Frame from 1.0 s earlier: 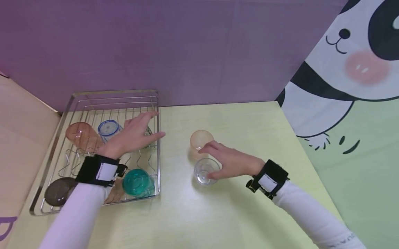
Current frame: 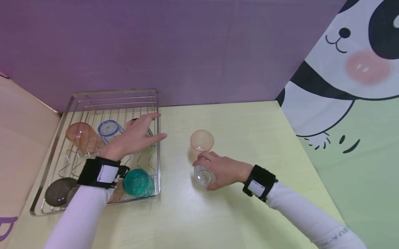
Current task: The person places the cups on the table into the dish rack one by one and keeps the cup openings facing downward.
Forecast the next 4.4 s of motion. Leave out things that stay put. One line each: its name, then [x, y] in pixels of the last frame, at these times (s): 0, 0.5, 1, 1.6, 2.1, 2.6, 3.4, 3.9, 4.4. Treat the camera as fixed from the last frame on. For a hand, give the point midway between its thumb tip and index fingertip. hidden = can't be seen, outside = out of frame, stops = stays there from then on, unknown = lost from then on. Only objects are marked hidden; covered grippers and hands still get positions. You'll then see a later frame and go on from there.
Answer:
clear faceted glass: [204, 174] [204, 175] [203, 175] [204, 175] [207, 167] [217, 145] [226, 133] [223, 129] [216, 129]
left hand: [165, 123] [164, 122] [163, 121] [160, 120] [158, 118] [154, 117] [154, 117] [166, 119] [182, 120]
right hand: [202, 177] [202, 177] [202, 177] [202, 177] [208, 164] [219, 142] [230, 127] [228, 122] [221, 123]

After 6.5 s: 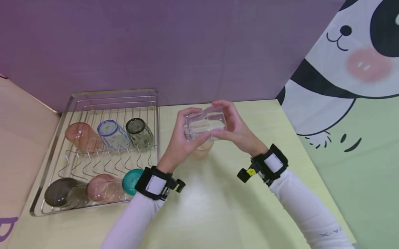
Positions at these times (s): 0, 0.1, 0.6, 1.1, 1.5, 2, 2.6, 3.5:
clear faceted glass: [205, 124] [205, 124] [203, 122] [200, 125] [185, 120] [172, 113] [153, 103] [139, 98]
left hand: [205, 121] [205, 122] [202, 122] [196, 126] [181, 119] [168, 110] [151, 100] [140, 94]
right hand: [213, 117] [212, 117] [210, 116] [212, 119] [224, 118] [230, 119] [238, 119] [250, 124]

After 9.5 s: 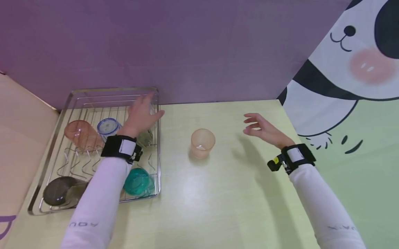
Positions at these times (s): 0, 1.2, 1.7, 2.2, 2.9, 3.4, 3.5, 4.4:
pale peach textured cup: [202, 143] [202, 143] [202, 143] [200, 142] [200, 141] [210, 127] [213, 123] [236, 103]
right hand: [245, 123] [213, 130] [199, 138] [196, 142] [196, 139] [214, 118] [219, 114] [251, 93]

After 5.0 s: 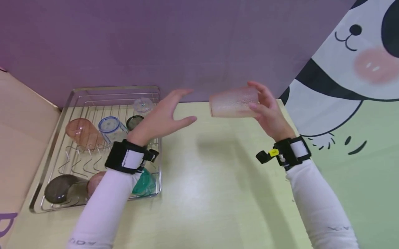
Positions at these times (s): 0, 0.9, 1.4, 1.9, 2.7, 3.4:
pale peach textured cup: [234, 102] [222, 107] [219, 109] [214, 111] [200, 105] [169, 92]
left hand: [195, 104] [210, 110] [211, 111] [209, 112] [194, 106] [165, 93]
right hand: [249, 93] [237, 96] [233, 98] [227, 100] [232, 102] [243, 103]

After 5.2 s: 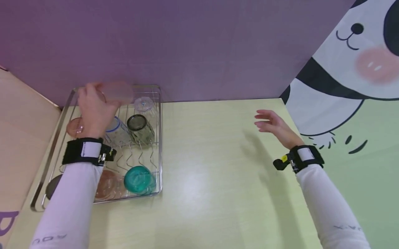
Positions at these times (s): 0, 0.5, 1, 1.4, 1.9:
pale peach textured cup: [115, 93] [116, 99] [117, 103] stops
left hand: [110, 93] [112, 97] [114, 99] [114, 99] [118, 100]

